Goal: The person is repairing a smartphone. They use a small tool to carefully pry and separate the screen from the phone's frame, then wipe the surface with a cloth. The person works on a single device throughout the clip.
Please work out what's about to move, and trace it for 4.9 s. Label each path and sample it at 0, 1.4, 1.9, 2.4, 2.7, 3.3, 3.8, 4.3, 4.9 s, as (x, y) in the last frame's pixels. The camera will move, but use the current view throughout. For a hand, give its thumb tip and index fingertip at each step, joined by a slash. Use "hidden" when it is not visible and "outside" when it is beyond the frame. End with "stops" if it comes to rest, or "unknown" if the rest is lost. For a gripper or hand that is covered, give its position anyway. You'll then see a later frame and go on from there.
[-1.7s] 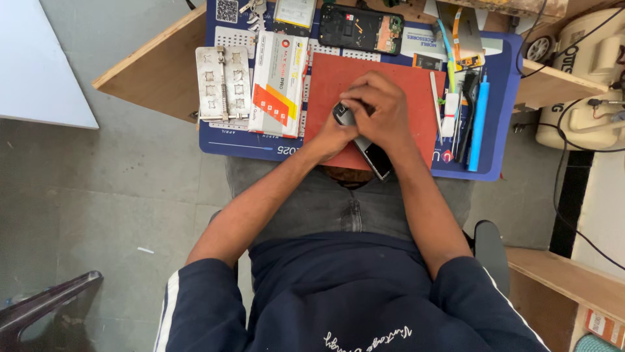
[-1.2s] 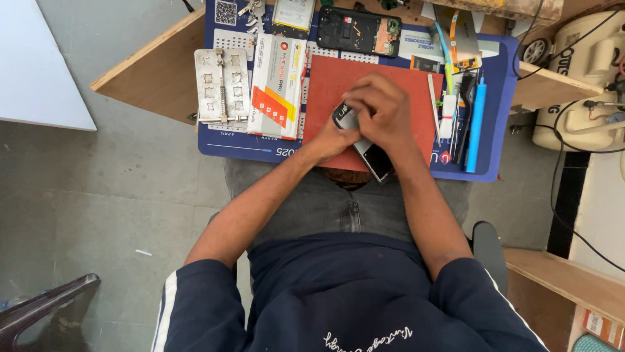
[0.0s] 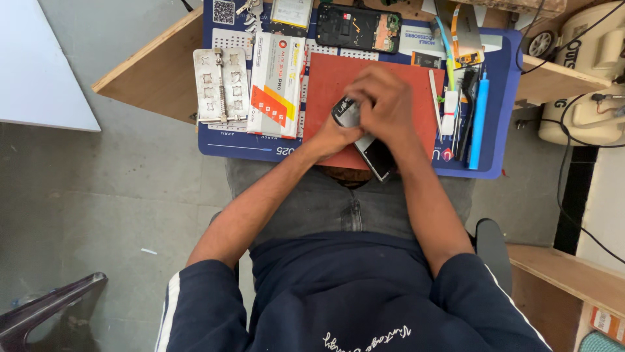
left hand: (368, 128)/(369, 104) (366, 131)/(370, 105) (367, 131)/(374, 103) (371, 131)/(373, 107) (369, 132)/(373, 100) (365, 120)/(373, 83) (369, 121)/(378, 80) (364, 110)/(377, 81) (371, 117)/(375, 84)
right hand: (354, 94)/(350, 89) (356, 102)/(346, 98) (365, 100)/(349, 94) (360, 90)/(358, 85) (365, 88)/(366, 82) (344, 115)/(343, 106) (339, 117)/(342, 110) stops

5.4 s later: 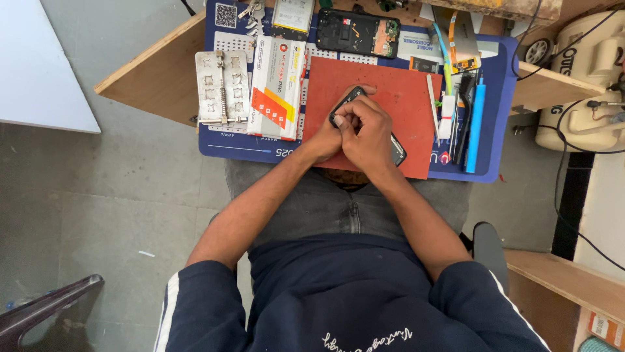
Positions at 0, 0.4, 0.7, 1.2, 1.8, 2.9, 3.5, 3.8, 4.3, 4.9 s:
black and silver smartphone frame: (367, 131) (367, 132) (364, 134) (363, 137) (359, 121) (386, 81) (370, 94) (354, 125) stops
left hand: (365, 121)/(371, 93) (366, 123)/(371, 95) (360, 129)/(366, 104) (357, 130)/(367, 110) (360, 117)/(356, 70) (287, 72)/(280, 55) (316, 86)/(299, 40) (348, 118)/(349, 72) (354, 131)/(352, 87) (355, 127)/(353, 87)
right hand: (336, 119)/(342, 115) (337, 121)/(341, 117) (345, 124)/(341, 119) (341, 119)/(339, 114) (400, 94)/(386, 83) (394, 99)/(394, 89) (388, 105)/(394, 97) (375, 130)/(376, 126) (356, 107)/(352, 102) (332, 119)/(332, 113)

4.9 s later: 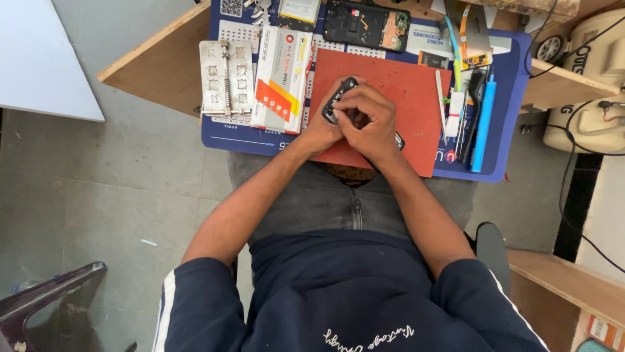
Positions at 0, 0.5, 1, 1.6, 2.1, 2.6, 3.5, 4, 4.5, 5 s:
left hand: (359, 122)/(359, 81) (363, 126)/(360, 82) (361, 128)/(362, 83) (359, 132)/(363, 86) (359, 133)/(361, 91) (359, 130)/(364, 98) (359, 130)/(363, 104) (362, 127)/(364, 101) (361, 129)/(364, 99) (360, 127)/(363, 94)
right hand: (336, 113)/(337, 107) (334, 115)/(335, 108) (338, 110)/(340, 103) (346, 104)/(347, 99) (339, 113)/(343, 111) (346, 102)/(348, 99) (355, 91)/(358, 90) (358, 92)/(363, 91) stops

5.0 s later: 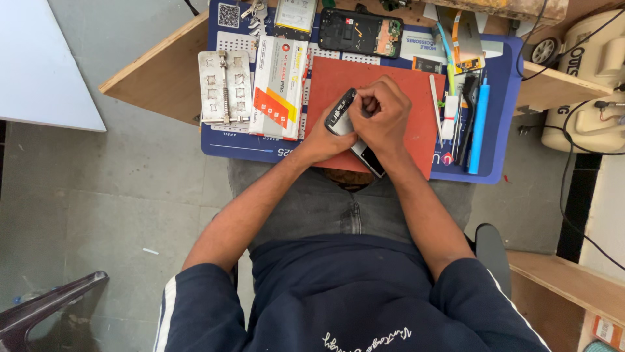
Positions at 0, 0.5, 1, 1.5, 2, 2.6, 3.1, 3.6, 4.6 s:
left hand: (358, 132)/(360, 99) (360, 132)/(361, 90) (360, 130)/(360, 89) (360, 132)/(359, 88) (356, 131)/(347, 89) (356, 121)/(345, 79) (363, 132)/(353, 77) stops
right hand: (356, 95)/(361, 95) (356, 93)/(361, 94) (355, 93)/(363, 95) (356, 96)/(362, 96) (320, 143)/(326, 131) (384, 94)/(382, 89) (351, 97)/(357, 89) (355, 94)/(357, 86) (352, 96)/(357, 91)

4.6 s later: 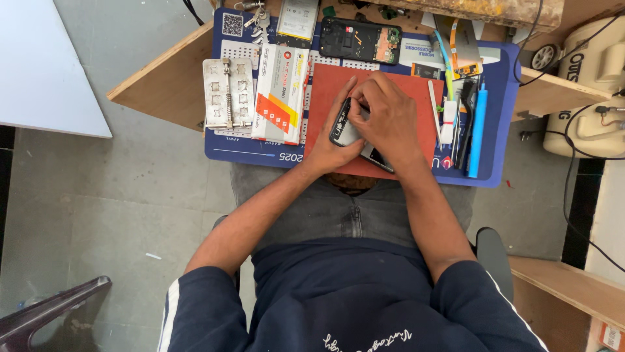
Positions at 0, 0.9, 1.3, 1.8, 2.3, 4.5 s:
left hand: (365, 137)/(350, 80) (364, 136)/(356, 89) (363, 133)/(347, 88) (366, 136)/(351, 87) (366, 139)/(350, 86) (354, 114)/(357, 91)
right hand: (353, 102)/(358, 98) (388, 99)/(394, 101) (353, 101)/(355, 93) (354, 99)/(358, 97) (356, 100)/(360, 100) unknown

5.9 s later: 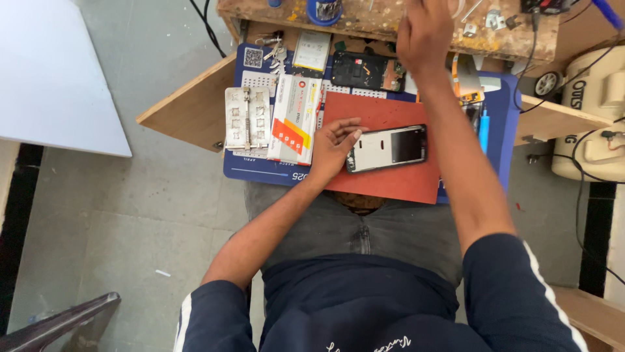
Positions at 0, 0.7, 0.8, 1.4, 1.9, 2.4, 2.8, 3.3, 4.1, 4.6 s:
black and silver smartphone frame: (387, 149) (377, 144) (379, 144) (382, 145) (380, 146) (380, 146) (380, 146) (378, 144) (378, 142) (372, 150)
left hand: (359, 133)/(359, 120) (325, 117)/(364, 108) (323, 117)/(368, 111) (323, 118)/(367, 122) (322, 119)/(364, 125) (321, 122)/(362, 128) (320, 120)/(364, 126) (320, 121)/(364, 122) (323, 124)/(364, 120) (229, 102)/(230, 87)
right hand: (407, 7)/outside (364, 140)/(364, 134) (357, 144)/(357, 135) (348, 130)/(347, 124) (347, 131)/(347, 127) (346, 131)/(346, 128) (346, 129)/(347, 126) (345, 134)/(345, 131) (341, 133)/(346, 131) (398, 118)/(400, 119)

